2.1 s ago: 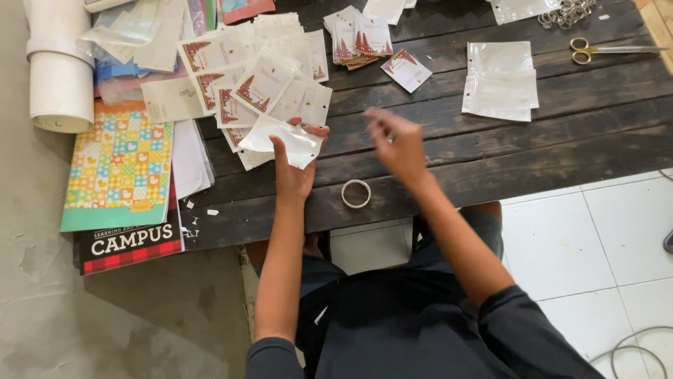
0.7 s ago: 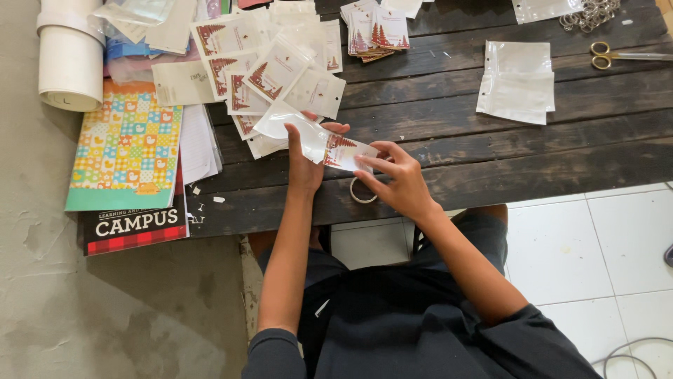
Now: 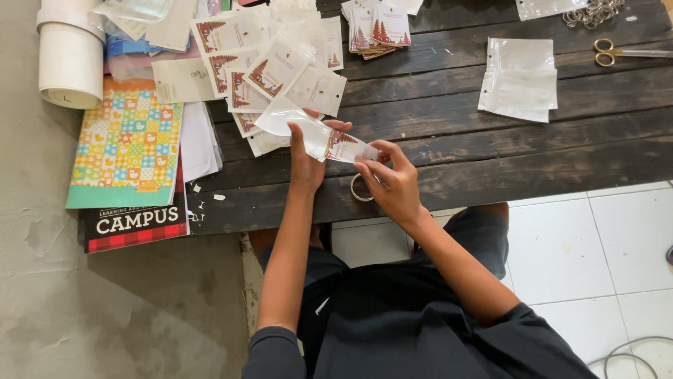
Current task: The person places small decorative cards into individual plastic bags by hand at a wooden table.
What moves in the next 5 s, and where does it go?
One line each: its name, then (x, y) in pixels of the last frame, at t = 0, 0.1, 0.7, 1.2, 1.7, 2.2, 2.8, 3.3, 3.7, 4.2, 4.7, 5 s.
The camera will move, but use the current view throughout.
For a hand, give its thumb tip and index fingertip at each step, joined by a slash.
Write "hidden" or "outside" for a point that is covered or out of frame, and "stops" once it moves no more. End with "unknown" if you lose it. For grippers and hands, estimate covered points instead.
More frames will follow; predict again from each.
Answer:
clear plastic bag with white backing: (294, 126) (297, 127) (291, 117) (309, 126) (317, 119) (315, 134) (321, 131) (335, 119) (300, 103) (291, 124) stops
white card with red trees: (351, 149) (351, 149) (335, 140) (330, 142) (322, 127) (319, 135) (321, 129) (332, 116) (297, 101) (285, 126) stops
clear plastic bag with white backing: (514, 103) (514, 103) (514, 103) (514, 103) (514, 103) (514, 103) (514, 103) (514, 103) (514, 103) (524, 102) (389, 116) (361, 125)
left hand: (285, 124)/(315, 112) (294, 125)/(320, 111) (300, 134)/(327, 117) (331, 152)/(341, 112) (327, 162)/(354, 135) (294, 131)/(339, 111) (311, 140)/(348, 127) (350, 136)/(358, 145) (316, 118)/(318, 120) (330, 124)/(344, 131) (349, 133)/(361, 141) (356, 142)/(357, 138)
right hand: (359, 161)/(359, 159) (357, 162)/(357, 159) (337, 158)/(340, 149) (345, 153)/(347, 162) (337, 155)/(336, 150) (334, 154)/(338, 159) (333, 161)/(336, 169) (347, 144)/(348, 153) (395, 149)/(385, 144) (468, 107)/(506, 88) (394, 140)/(389, 130) (374, 149)/(366, 140)

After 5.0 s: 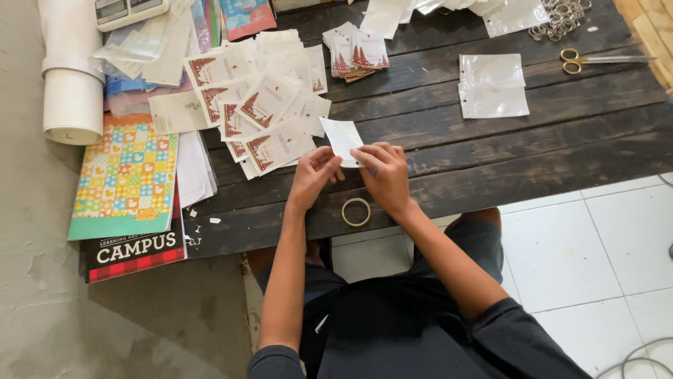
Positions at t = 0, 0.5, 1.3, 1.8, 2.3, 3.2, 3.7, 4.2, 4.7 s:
clear plastic bag with white backing: (343, 141) (346, 133) (342, 148) (352, 137) (358, 138) (345, 130) (350, 131) (349, 146) (336, 155)
left hand: (342, 158)/(343, 154) (341, 155)/(342, 163) (349, 161)/(337, 172) (344, 164)/(336, 173) (340, 163)/(337, 159) (338, 165)/(335, 159) (344, 169)/(344, 156) (333, 182)/(332, 134) (329, 159)/(316, 136)
right hand: (360, 163)/(351, 155) (346, 168)/(343, 152) (358, 160)/(354, 160) (350, 170)/(351, 163) (354, 168)/(357, 169) (344, 158)/(347, 156) (349, 144)/(357, 152) (341, 173)/(345, 179) (350, 161)/(352, 171)

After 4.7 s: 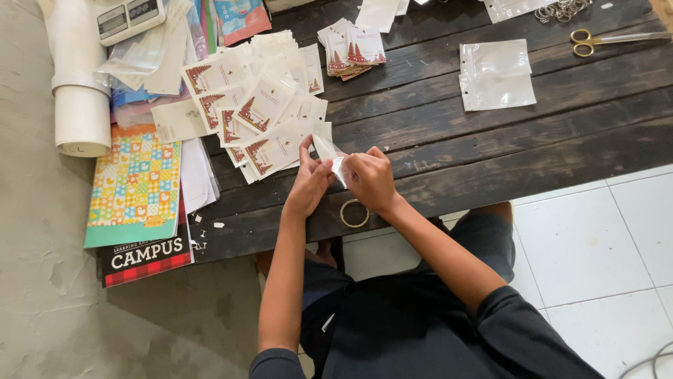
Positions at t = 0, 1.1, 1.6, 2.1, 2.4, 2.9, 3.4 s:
clear plastic bag with white backing: (331, 158) (307, 149) (310, 146) (314, 146) (315, 146) (311, 147) (298, 148)
small bunch of red tree cards: hidden (362, 47) (360, 49) (365, 58) (374, 99) (399, 151) (403, 152)
left hand: (328, 161)/(315, 138) (301, 149)/(294, 132) (306, 150)/(302, 134) (310, 150)/(304, 132) (310, 151)/(304, 133) (310, 151)/(301, 134) (294, 150)/(291, 135)
right hand: (347, 162)/(350, 172) (362, 111)/(359, 105) (357, 67)/(381, 56) (374, 73)/(374, 83) (393, 98)/(402, 114) (419, 150)/(427, 175) (400, 162)/(409, 129)

